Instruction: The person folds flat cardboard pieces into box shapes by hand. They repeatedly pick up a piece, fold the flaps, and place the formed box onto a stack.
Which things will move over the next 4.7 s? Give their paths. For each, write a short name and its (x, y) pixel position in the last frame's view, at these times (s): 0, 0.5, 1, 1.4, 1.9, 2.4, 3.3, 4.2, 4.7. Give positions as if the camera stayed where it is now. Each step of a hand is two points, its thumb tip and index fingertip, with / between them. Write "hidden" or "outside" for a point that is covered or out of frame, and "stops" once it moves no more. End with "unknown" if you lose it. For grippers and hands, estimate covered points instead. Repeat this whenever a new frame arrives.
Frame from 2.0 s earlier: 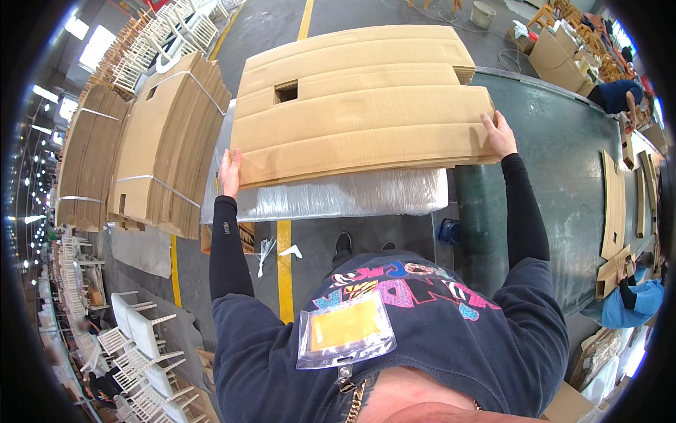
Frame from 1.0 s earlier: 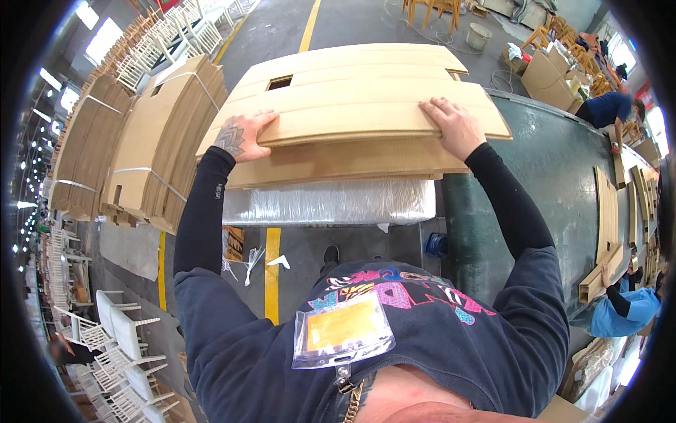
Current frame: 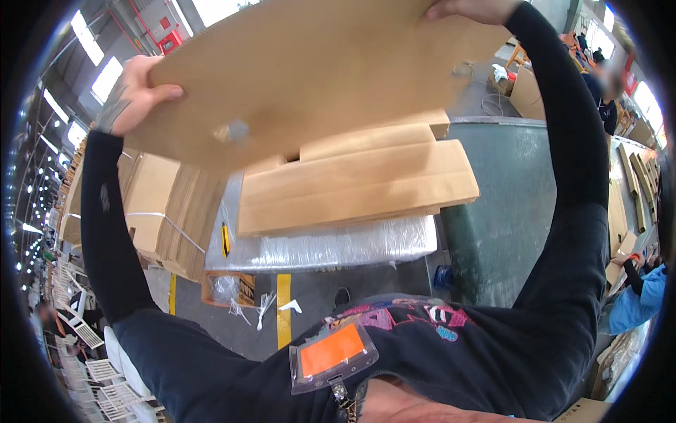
flat die-cut cardboard blank: (317, 74) (358, 187) (358, 177) (340, 176) (319, 145) (319, 147) (334, 140) (378, 160) (385, 152)
left hand: (173, 91)/(177, 72) (293, 253)/(301, 231) (282, 232)/(290, 226) (311, 238)/(312, 235) (296, 209)/(301, 201) (299, 224)/(304, 219) (287, 220)/(296, 210) (342, 131)/(338, 127) (339, 141)/(333, 131)
right hand: (434, 22)/(427, 4) (427, 222)/(417, 204) (426, 202)/(415, 199) (323, 172)/(317, 158) (305, 190)/(296, 182) (312, 155)/(306, 137) (324, 161)/(320, 143) (334, 165)/(333, 145) (338, 164)/(336, 148)

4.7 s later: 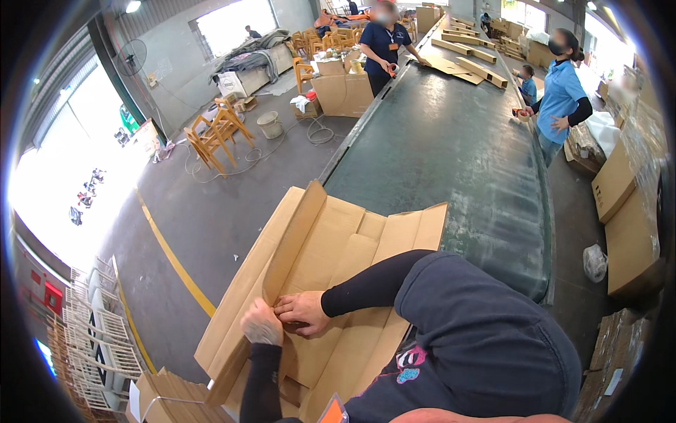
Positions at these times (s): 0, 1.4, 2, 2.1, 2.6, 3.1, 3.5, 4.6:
flat die-cut cardboard blank: (333, 291) (384, 162) (451, 162) stops
flat die-cut cardboard blank: hidden (319, 288) (312, 322) (307, 313) (298, 318) (293, 317) (296, 321) (319, 322)
left hand: (271, 309)/(258, 308) (253, 320)/(215, 289) (356, 392)/(302, 384) (361, 394)/(308, 380) (325, 412)/(274, 403) outside outside outside/(326, 407)
right hand: (300, 332)/(281, 322) (430, 109)/(424, 102) (404, 221)/(383, 204) (410, 279)/(373, 261) (397, 292)/(356, 275) (380, 225)/(388, 210) (384, 216)/(392, 198) (406, 279)/(393, 285)

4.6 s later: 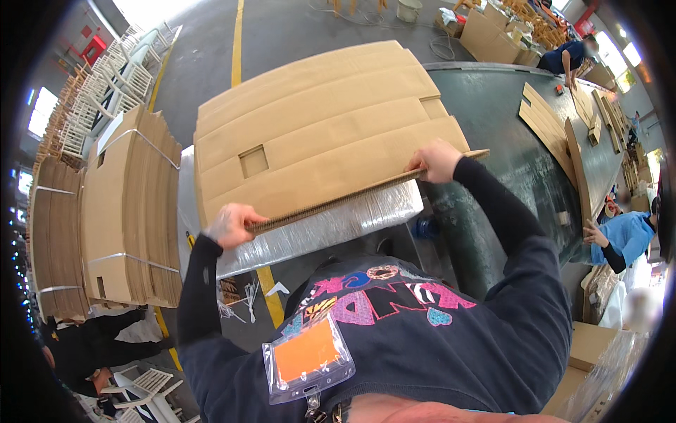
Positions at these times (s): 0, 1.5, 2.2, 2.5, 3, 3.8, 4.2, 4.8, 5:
flat die-cut cardboard blank: (330, 148) (345, 159) (333, 145) (323, 142) (301, 143) (329, 121) (406, 69) (556, 178) (567, 165)
left hand: (254, 234)/(266, 217) (338, 267)/(343, 234) (338, 247)/(335, 229) (350, 246)/(343, 239) (264, 123)/(252, 93) (267, 134)/(254, 120) (206, 88)/(183, 68) (315, 228)/(293, 163) (308, 221)/(291, 150)
right hand: (428, 176)/(414, 171) (287, 149)/(269, 130) (293, 149)/(279, 122) (313, 118)/(311, 94) (323, 109)/(314, 89) (369, 108)/(370, 96) (499, 80)/(493, 70) (536, 166)/(528, 174) (494, 134)/(495, 126)

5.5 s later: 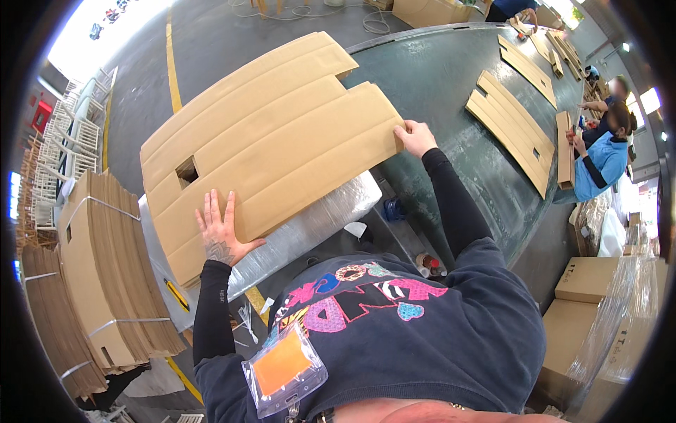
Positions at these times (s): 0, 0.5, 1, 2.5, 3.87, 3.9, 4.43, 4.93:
flat die-cut cardboard blank: (269, 153) (268, 152) (281, 143) (248, 200) (244, 183) (261, 180) (263, 137) (271, 149)
left hand: (264, 242)/(230, 190) (264, 247)/(229, 191) (256, 243)/(225, 191) (269, 275)/(266, 272) (299, 274)/(294, 259) (289, 259)/(283, 237) (220, 151)/(206, 134) (223, 139)/(204, 118)
right hand: (394, 125)/(401, 124) (387, 122)/(403, 127) (392, 108)/(394, 108) (225, 207)/(210, 187) (267, 131)/(263, 114) (267, 129)/(262, 111) (262, 124)/(256, 103) (264, 100)/(269, 93)

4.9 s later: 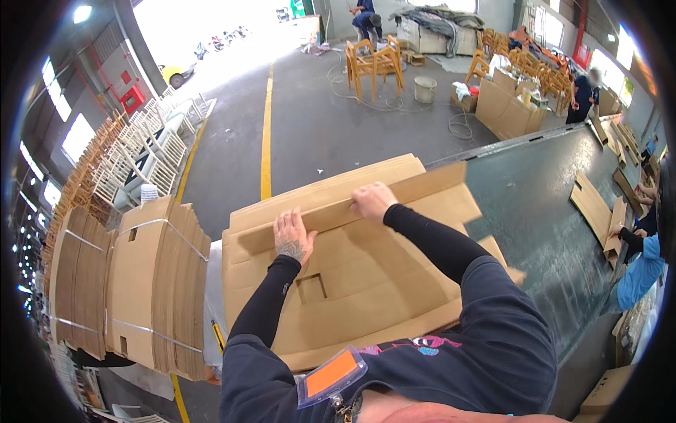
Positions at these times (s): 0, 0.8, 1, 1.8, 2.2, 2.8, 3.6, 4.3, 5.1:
flat die-cut cardboard blank: (364, 270) (565, 225) (577, 222) stops
flat die-cut cardboard blank: (322, 190) (322, 190) (322, 190) (347, 255) (342, 258) (344, 260) (345, 253) (345, 255) (341, 289)
left hand: (311, 234)/(296, 210) (338, 339)/(305, 293) (332, 355)/(309, 305) (342, 324)/(314, 290) (341, 322)/(314, 286) (325, 325)/(306, 292) (296, 306)/(301, 282) (298, 312)/(304, 290) (314, 349)/(319, 343)
right hand: (355, 207)/(361, 201) (566, 240)/(558, 242) (489, 247)/(492, 232) (460, 242)/(465, 244) (456, 244)/(462, 246) (463, 257)/(456, 258) (458, 220)/(451, 228) (452, 237)/(454, 231) (415, 321)/(401, 319)

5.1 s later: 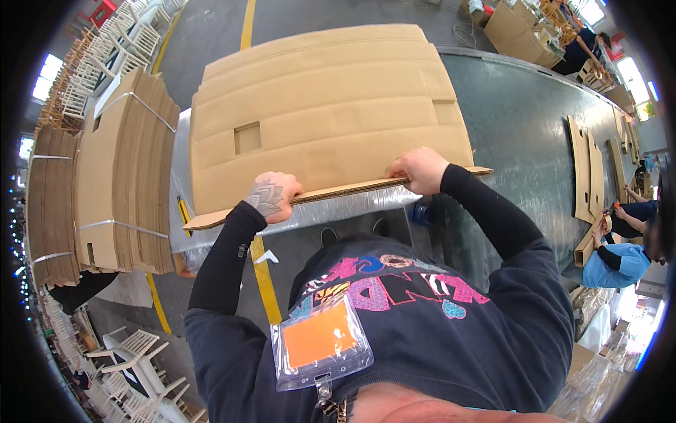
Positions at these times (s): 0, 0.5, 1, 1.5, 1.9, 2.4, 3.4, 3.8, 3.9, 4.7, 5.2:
flat die-cut cardboard blank: (330, 132) (325, 142) (295, 109) (304, 140) (296, 131) (305, 88) (306, 132) (323, 123) (332, 124) (544, 138) (551, 165)
flat die-cut cardboard blank: hidden hidden hidden hidden hidden hidden hidden (316, 56) (316, 56) (316, 56) (338, 107)
left hand: (290, 203)/(296, 197) (314, 229)/(312, 223) (292, 212)/(294, 205) (315, 237)/(312, 230) (306, 235)/(304, 227) (274, 199)/(280, 182) (261, 106)/(255, 79) (269, 113)/(253, 96) (265, 114)/(249, 98) (306, 197)/(290, 132) (202, 146)/(181, 156)
right hand: (409, 185)/(392, 180) (282, 145)/(273, 123) (281, 147)/(269, 130) (318, 106)/(312, 68) (290, 124)/(278, 102) (289, 127)/(282, 109) (335, 97)/(328, 70) (334, 92)/(334, 81) (327, 88)/(329, 80) (571, 186)/(561, 193) (456, 138)/(469, 129)

